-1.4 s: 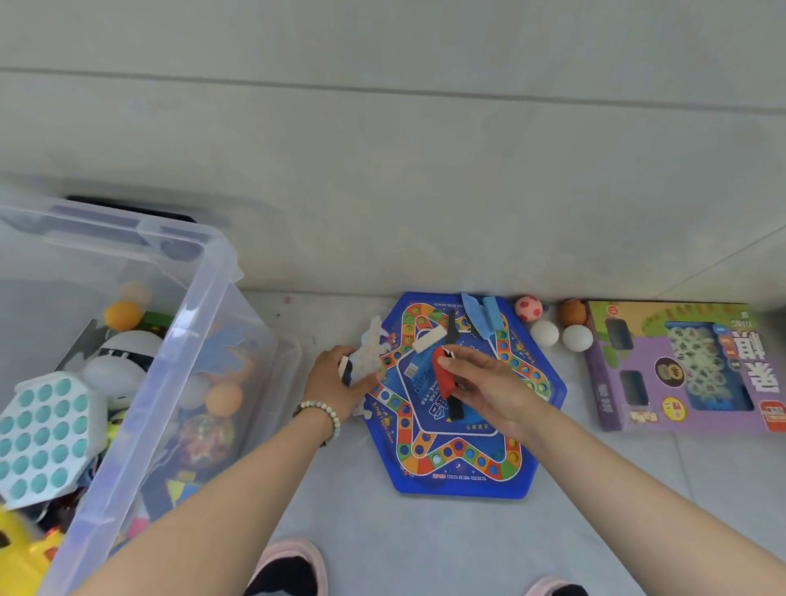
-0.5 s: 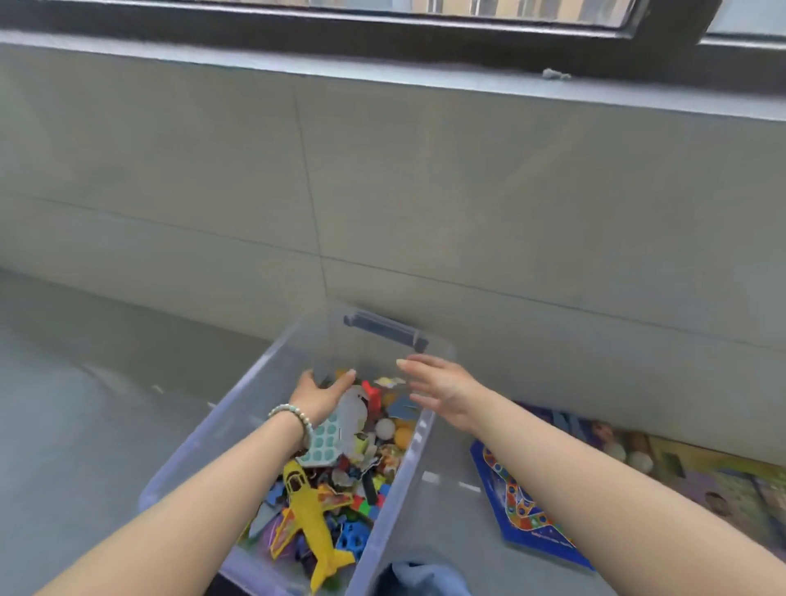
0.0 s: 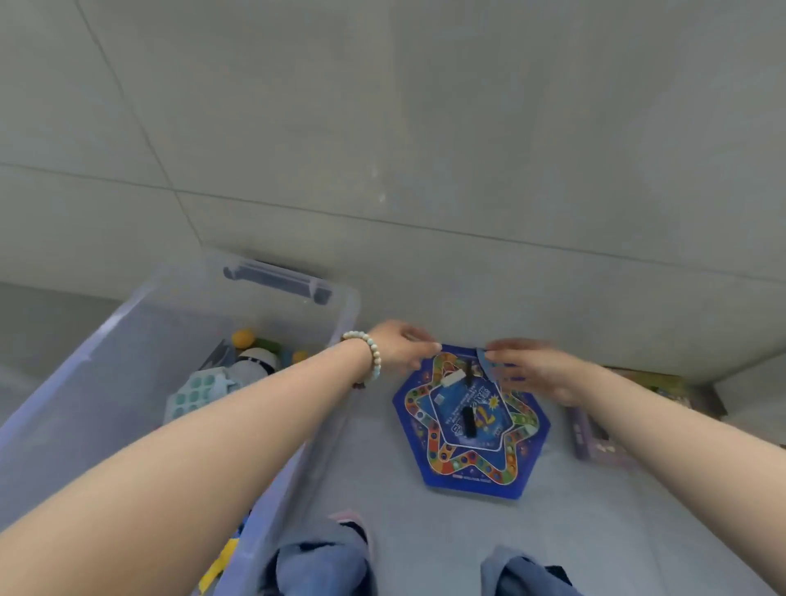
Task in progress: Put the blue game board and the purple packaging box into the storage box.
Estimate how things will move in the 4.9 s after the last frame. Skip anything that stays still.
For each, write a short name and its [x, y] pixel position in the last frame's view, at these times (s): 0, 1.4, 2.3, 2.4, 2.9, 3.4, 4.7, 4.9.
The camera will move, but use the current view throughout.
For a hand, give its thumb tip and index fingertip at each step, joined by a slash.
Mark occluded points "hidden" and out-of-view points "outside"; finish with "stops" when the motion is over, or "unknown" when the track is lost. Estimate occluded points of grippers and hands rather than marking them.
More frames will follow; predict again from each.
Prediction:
small black block: [469, 421] [427, 375] [424, 366] [427, 366] [431, 364] [430, 365] [432, 367] [444, 361]
pale wooden block: [453, 379] [453, 378] [428, 378] [430, 379] [432, 375] [433, 378] [435, 380] [446, 375]
thin dark toy piece: [468, 371] hidden [466, 365] [467, 364] [472, 373] [471, 372] [436, 375] [448, 370]
light blue plastic pieces: [489, 366] [489, 366] [489, 366] [489, 366] [489, 366] [489, 366] [488, 368] [468, 357]
left hand: [441, 343]/[431, 339] [421, 363]/[426, 371] [417, 356]/[437, 367] [420, 356]/[440, 368] [425, 360]/[441, 366] [423, 361]/[441, 369] [428, 363]/[447, 371] [438, 354]/[459, 365]
right hand: [482, 358]/[482, 348] [450, 383]/[464, 370] [459, 360]/[457, 356] [458, 358]/[457, 355] [466, 376]/[475, 370] [467, 375]/[474, 370] [479, 372]/[491, 365] [468, 355]/[468, 350]

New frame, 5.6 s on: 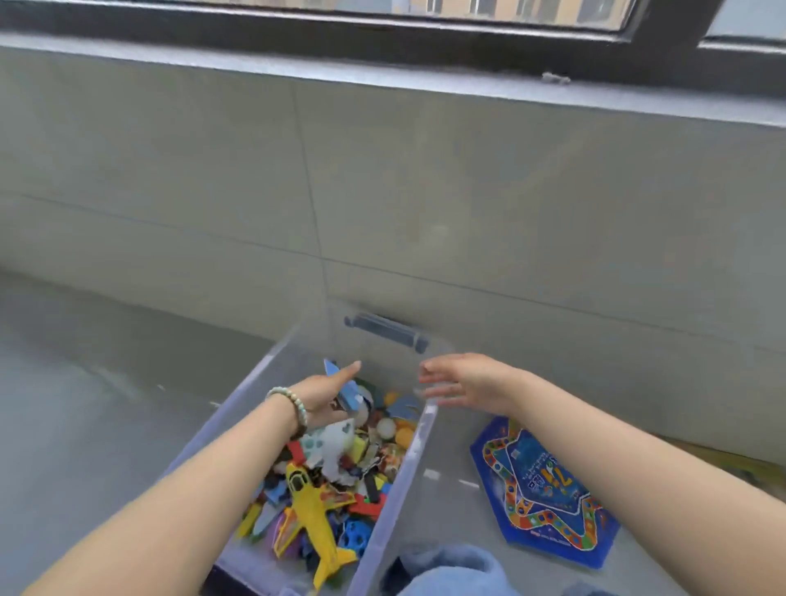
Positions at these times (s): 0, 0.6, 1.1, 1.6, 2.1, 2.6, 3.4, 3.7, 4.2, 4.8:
small black toy piece: hidden [552, 430] [552, 430] [557, 432] [556, 435] [513, 369] hidden hidden hidden hidden
pair of white balls: [623, 453] [623, 453] [623, 453] [615, 452] [621, 457] [578, 399] hidden hidden hidden hidden
left hand: [363, 364]/[360, 383] [495, 352]/[494, 353] [566, 424]/[549, 419] [567, 443]/[551, 429] [566, 444]/[555, 430] [521, 376]/[519, 375] [474, 342]/[467, 347] [580, 388]/[566, 394] [603, 417]/[597, 423] [605, 430]/[592, 425]
right hand: [424, 367]/[417, 370] [574, 398]/[568, 393] [620, 441]/[629, 432] [605, 448]/[612, 437] [610, 451]/[619, 446] [573, 380]/[562, 384] [558, 369]/[549, 375] [667, 408]/[665, 415] [655, 430]/[641, 445] [650, 430]/[624, 430]

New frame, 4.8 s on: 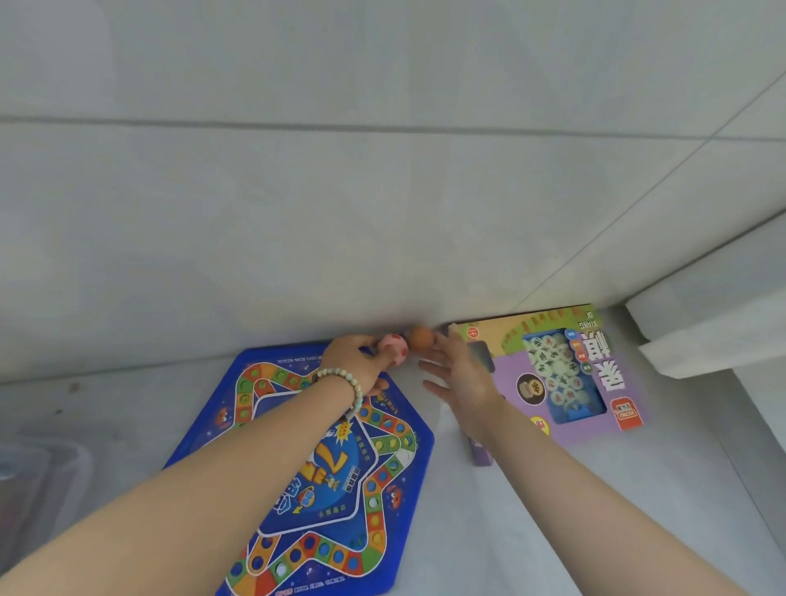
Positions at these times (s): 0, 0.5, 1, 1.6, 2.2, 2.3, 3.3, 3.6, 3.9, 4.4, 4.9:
pink spotted ball: [393, 348] [360, 352] [335, 350] [328, 350] [330, 352] [330, 353] outside outside stops
small brown basketball: [421, 339] [409, 374] [408, 381] [407, 375] [405, 369] [409, 370] outside outside stops
left hand: [394, 344]/[381, 337] [364, 355]/[352, 352] [337, 346]/[339, 343] [321, 341]/[328, 342] [320, 348]/[323, 345] [320, 348]/[323, 345] unknown
right hand: [450, 325]/[420, 332] [428, 339]/[396, 353] [397, 342]/[395, 341] [354, 348]/[366, 350] [364, 369]/[375, 361] [374, 368]/[380, 360] unknown

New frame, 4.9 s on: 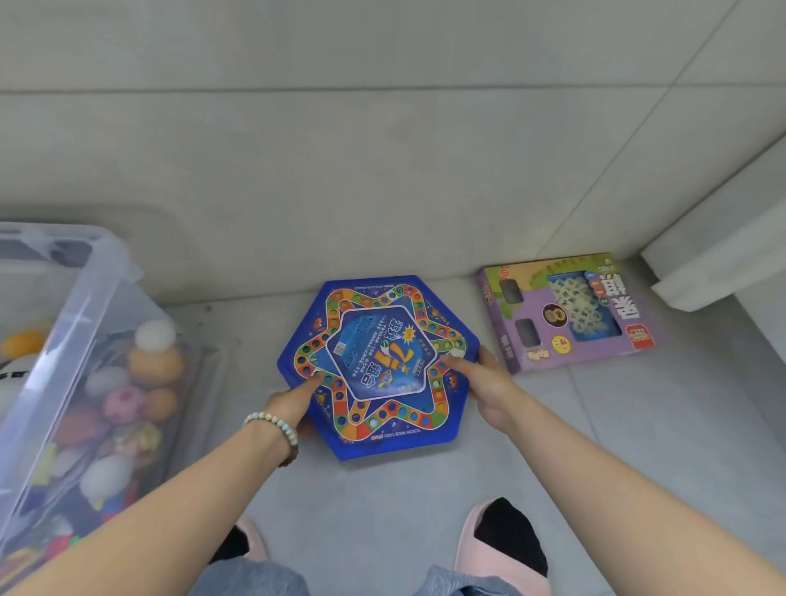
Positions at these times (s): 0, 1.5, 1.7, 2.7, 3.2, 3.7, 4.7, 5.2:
purple packaging box: [565, 312] [565, 312] [565, 312] [565, 312] [565, 312] [558, 320] outside outside
left hand: [326, 374]/[323, 382] outside outside outside [499, 297]/[448, 304] [508, 331]/[501, 327] outside outside
right hand: [436, 357]/[454, 348] outside outside [314, 336]/[332, 232] [630, 345]/[654, 324] [621, 333]/[649, 338] unknown

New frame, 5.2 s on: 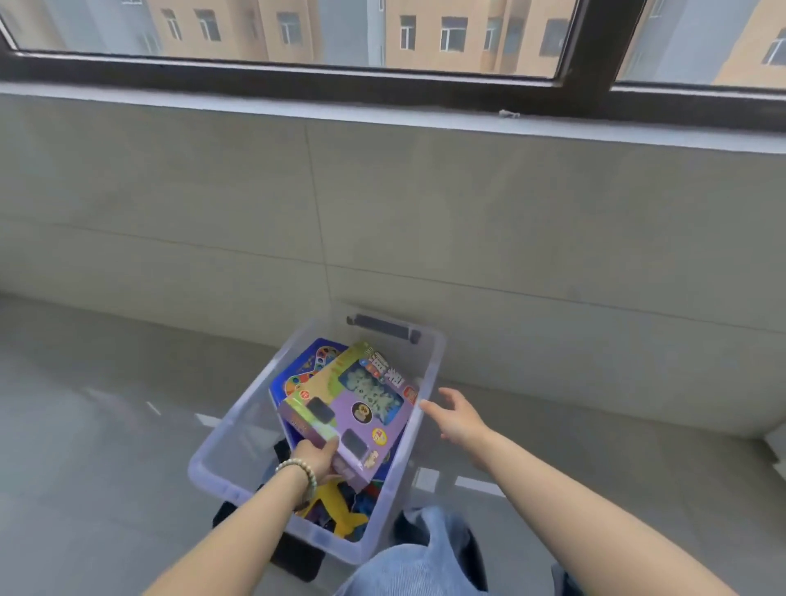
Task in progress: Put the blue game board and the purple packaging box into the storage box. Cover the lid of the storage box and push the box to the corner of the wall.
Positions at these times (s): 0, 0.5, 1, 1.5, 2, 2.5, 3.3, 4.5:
purple packaging box: [352, 408] outside stops
clear plastic storage box: [325, 430] [333, 425] [355, 433] [357, 434] [350, 436] [476, 396] outside outside
left hand: [336, 436]/[328, 461] [297, 498]/[224, 511] [268, 462]/[231, 449] [256, 435]/[236, 431] [241, 389]/[236, 424] [345, 311]/[334, 341] [584, 486]/[576, 528] [405, 500]/[376, 466]
right hand: [418, 398]/[437, 385] [383, 412]/[404, 415] [411, 419]/[420, 430] [423, 392]/[461, 382] [448, 397]/[460, 428] [671, 430]/[672, 471] outside [505, 477]/[551, 457]

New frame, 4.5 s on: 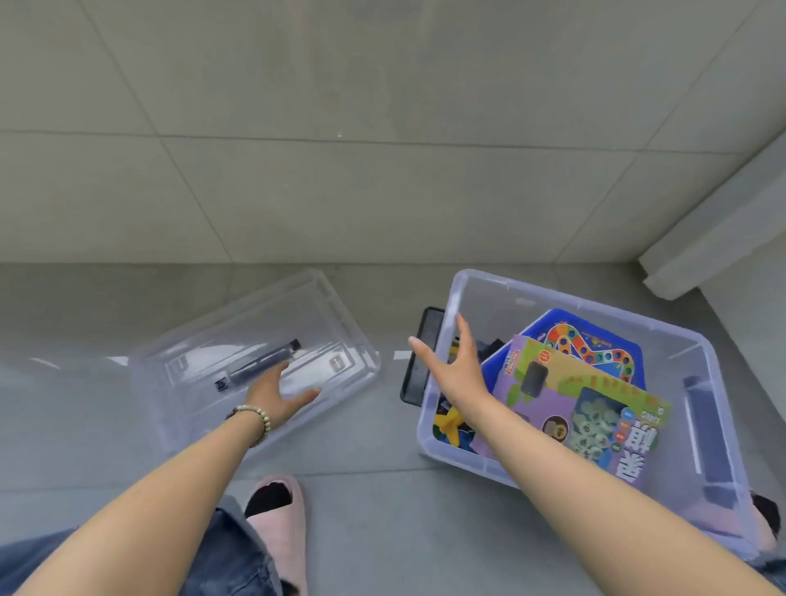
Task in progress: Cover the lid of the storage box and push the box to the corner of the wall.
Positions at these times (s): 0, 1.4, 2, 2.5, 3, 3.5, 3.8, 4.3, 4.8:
clear plastic storage box: [589, 412] [589, 412] [589, 412] [589, 412] [589, 412] [589, 412] [589, 412] [574, 427] [583, 432]
clear lid with black handle: [255, 366] [266, 296] [320, 184] [542, 258] [565, 362] [548, 380] [536, 381] [526, 380] [529, 382]
left hand: [320, 386]/[287, 362] [223, 219]/[205, 251] [151, 58]/[186, 93] [489, 175]/[446, 209] [434, 341]/[410, 353] [437, 362]/[411, 370] [429, 377]/[410, 379] [441, 362]/[387, 368] [447, 367]/[402, 361]
right hand: [411, 340]/[457, 312] [398, 312]/[447, 301] [518, 283]/[505, 299] [720, 346]/[700, 333] [761, 409]/[757, 389] [713, 417]/[745, 395] [724, 455]/[723, 436] [710, 453]/[719, 462] [723, 453]/[744, 444]

